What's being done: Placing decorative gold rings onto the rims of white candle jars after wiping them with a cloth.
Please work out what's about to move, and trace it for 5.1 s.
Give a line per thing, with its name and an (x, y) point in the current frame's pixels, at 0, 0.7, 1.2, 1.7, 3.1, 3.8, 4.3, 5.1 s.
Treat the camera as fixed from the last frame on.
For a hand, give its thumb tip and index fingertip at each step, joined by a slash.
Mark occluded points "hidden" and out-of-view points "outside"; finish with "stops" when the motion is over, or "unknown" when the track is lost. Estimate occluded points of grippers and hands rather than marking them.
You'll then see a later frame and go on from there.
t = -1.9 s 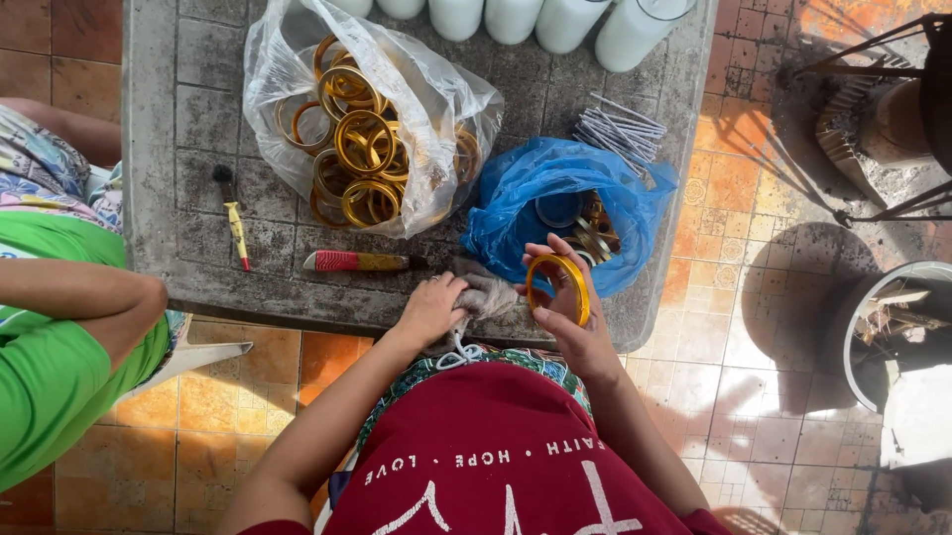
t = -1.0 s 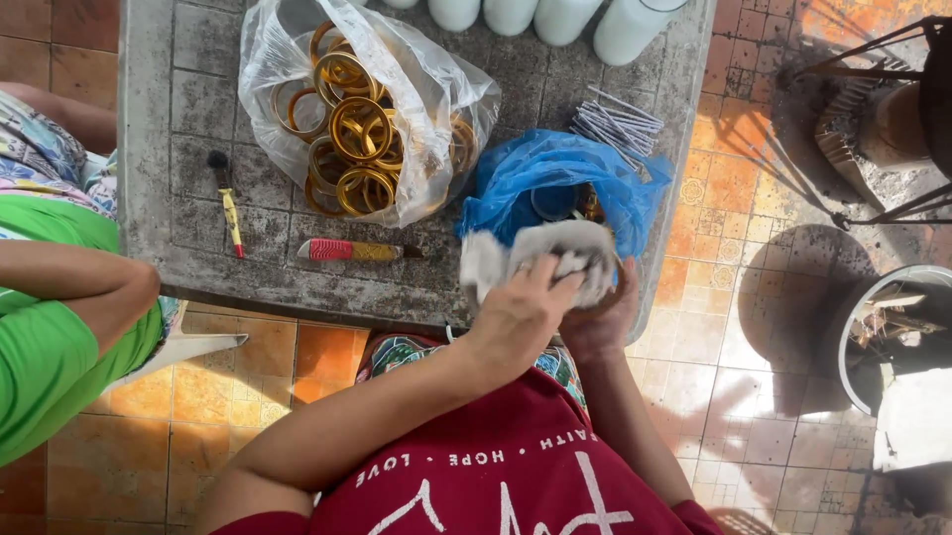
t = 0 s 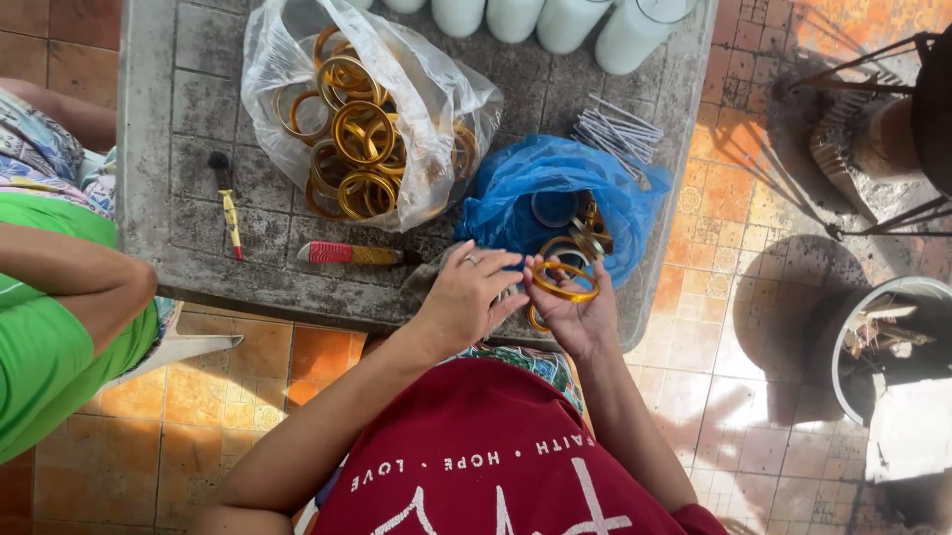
shiny gold ring: (565, 281) (489, 232) (559, 105) (654, 2) outside outside (675, 33) hidden
left hand: (527, 298)/(520, 278) (454, 234)/(467, 223) (547, 146)/(559, 125) (632, 33)/(646, 27) outside outside (644, 17)/(629, 38) (328, 116)/(307, 117)
right hand: (601, 262)/(557, 263) (550, 253)/(534, 256) (633, 198)/(627, 191) outside outside (727, 4)/outside (704, 57)/(691, 41) (536, 235)/(554, 218)

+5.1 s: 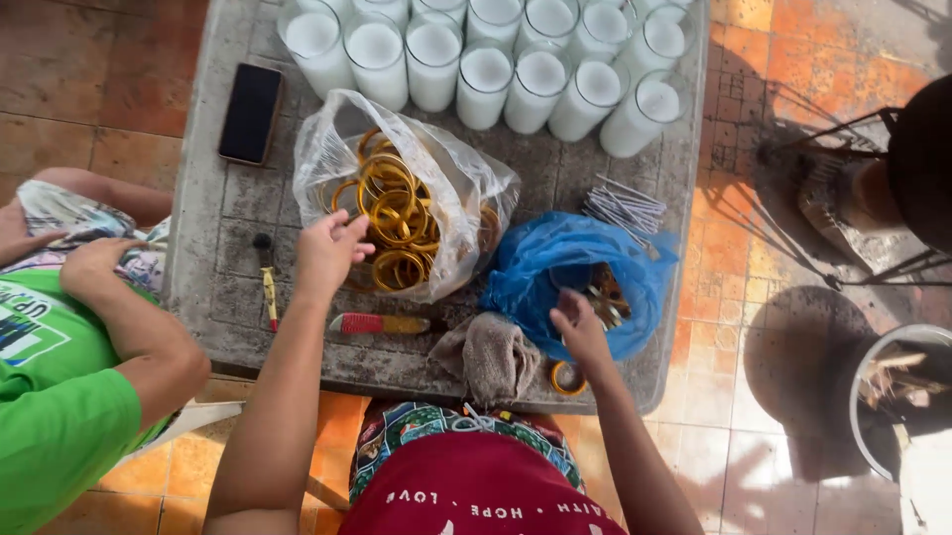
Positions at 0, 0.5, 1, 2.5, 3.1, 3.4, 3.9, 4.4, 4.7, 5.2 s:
pale gold ring: hidden hidden hidden (567, 304) (554, 316) (557, 337) (594, 360) (582, 344) (576, 335) (606, 350)
grey wiping cloth: (488, 357) (488, 357) (488, 357) (488, 357) (488, 357) (488, 357) (486, 354) (600, 348) (627, 381) (490, 361)
clear plastic bag of gold rings: (403, 201) (389, 202) (373, 186) (400, 213) stops
left hand: (366, 219)/(344, 217) (305, 223)/(304, 231) (297, 191)/(277, 183) (494, 351)/(497, 351) (541, 309)/(533, 294) (544, 323)/(539, 322) (523, 374)/(511, 333) (585, 366)/(587, 350) (610, 411)/(634, 384) (429, 345)/(418, 322)
right hand: (549, 308)/(563, 291) (442, 250)/(457, 251) (433, 238)/(451, 241) (598, 308)/(595, 303) (596, 369)/(596, 363) (603, 334)/(570, 302) (638, 342)/(574, 321) (639, 348)/(584, 327) (624, 338)/(585, 324) (653, 330)/(588, 310)

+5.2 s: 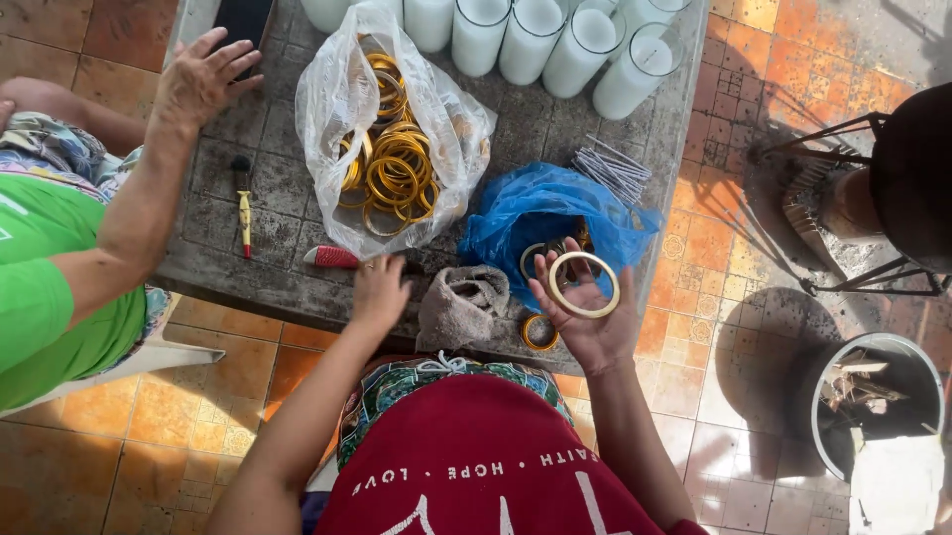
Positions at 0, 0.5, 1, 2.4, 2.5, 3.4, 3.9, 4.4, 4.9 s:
pale gold ring: (583, 284) (576, 289) (547, 270) (598, 292) (598, 293) (595, 295) (574, 293) stops
red-handled knife: (354, 260) (428, 285) (473, 311) (502, 304) (509, 319) (465, 326) (475, 309) (486, 291) (496, 274)
left hand: (411, 284)/(402, 260) (426, 282)/(426, 270) (512, 256)/(524, 270) (548, 296)/(534, 287) (558, 313)/(549, 305) (553, 305)/(533, 316) (571, 304)/(559, 308) (558, 298)/(537, 309) (526, 268)/(516, 279)
right hand: (631, 265)/(569, 244) (616, 265)/(575, 243) (627, 268)/(570, 269) (642, 278)/(612, 243) (648, 279)/(613, 243) (646, 281)/(606, 248) (585, 282)/(563, 254) (569, 284)/(550, 256) (594, 277)/(562, 251)

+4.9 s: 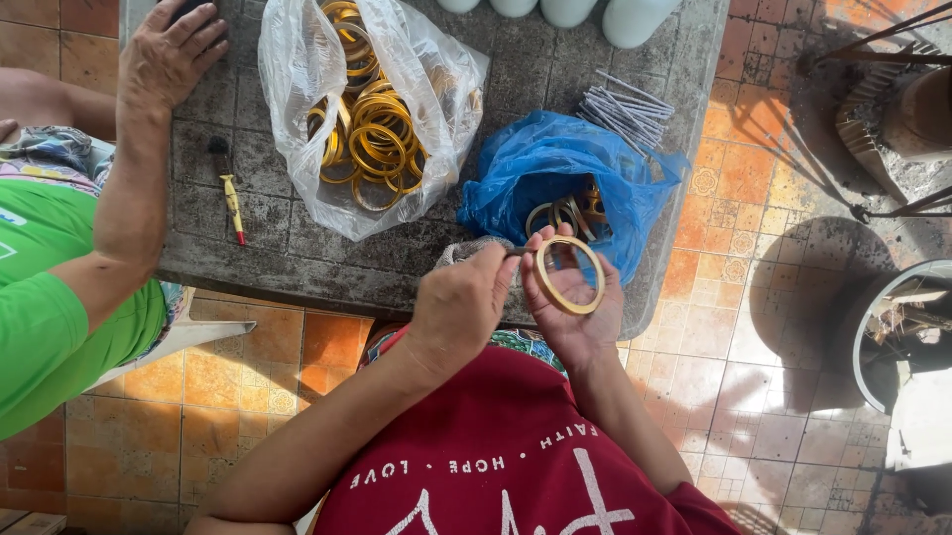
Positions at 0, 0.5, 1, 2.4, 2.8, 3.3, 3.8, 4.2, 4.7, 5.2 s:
pale gold ring: (570, 275) (559, 281) (541, 286) (559, 331) (551, 264) (550, 265) (550, 266) (549, 266) (439, 240) (391, 126)
grey wiping cloth: (479, 265) (479, 265) (479, 265) (479, 265) (479, 265) (551, 280) (540, 277) (514, 295) (446, 294) (446, 294)
red-handled knife: (476, 275) (438, 288) (416, 322) (441, 238) (375, 266) (375, 228) stops
left hand: (514, 261)/(505, 270) (492, 257)/(497, 252) (546, 305)/(530, 311) (546, 297)/(541, 299) (437, 269)/(434, 264) (557, 314)/(558, 276) (564, 301)/(580, 278) (503, 321)/(515, 301) (419, 247)/(427, 222) (454, 252)/(452, 232)
right hand: (598, 255)/(562, 227) (542, 303)/(573, 213) (521, 313)/(578, 219) (578, 324)/(530, 315) (595, 238)/(543, 216) (579, 250)/(560, 229) (579, 297)/(574, 234) (585, 251)/(554, 230) (551, 240)/(561, 220) (588, 235)/(593, 223)

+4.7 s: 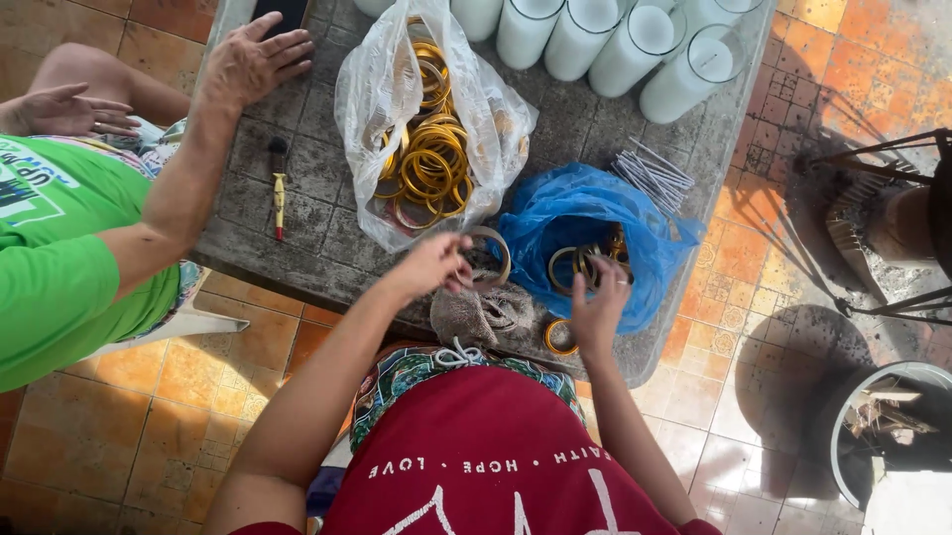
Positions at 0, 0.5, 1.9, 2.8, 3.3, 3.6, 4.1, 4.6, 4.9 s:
pale gold ring: (482, 257) (459, 148) stops
gold ring: hidden (600, 260) (595, 335) (574, 364) (563, 368) (550, 371) (610, 307) (607, 310) (601, 314)
red-handled knife: (416, 230) (416, 230) (432, 266) (468, 234) (514, 221) (537, 211) (519, 315) (517, 321) (516, 325)
left hand: (458, 262)/(467, 241) (494, 271)/(491, 254) (486, 256)/(504, 244) (540, 300)/(542, 312) (558, 298)/(567, 315) (577, 293)/(580, 310) (561, 311)/(542, 323) (565, 332)/(548, 334) (582, 314)/(561, 314)
right hand: (580, 275)/(592, 259) (620, 274)/(624, 265) (622, 295)/(561, 296) (584, 310)/(530, 336) (572, 310)/(514, 341) (558, 318)/(498, 350) (662, 286)/(603, 260) (662, 296)/(605, 264) (645, 293)/(594, 266)

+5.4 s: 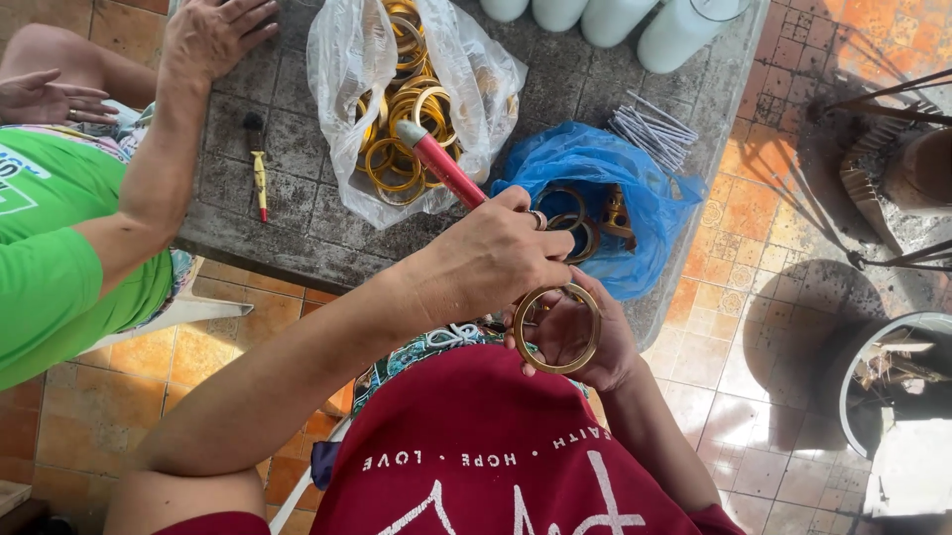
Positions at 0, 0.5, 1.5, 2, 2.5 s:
gold ring: (556, 327) (553, 328) (563, 281) stops
red-handled knife: (467, 190) (469, 178) (458, 285) (439, 268) (410, 239)
left hand: (549, 260)/(545, 279) (527, 255)/(543, 274) (553, 333)/(563, 274) (480, 256)/(490, 253) (477, 261)/(479, 242)
right hand: (576, 269)/(518, 296) (568, 269)/(510, 304) (622, 242)/(556, 214) (621, 247)/(550, 218) (601, 252)/(549, 233)

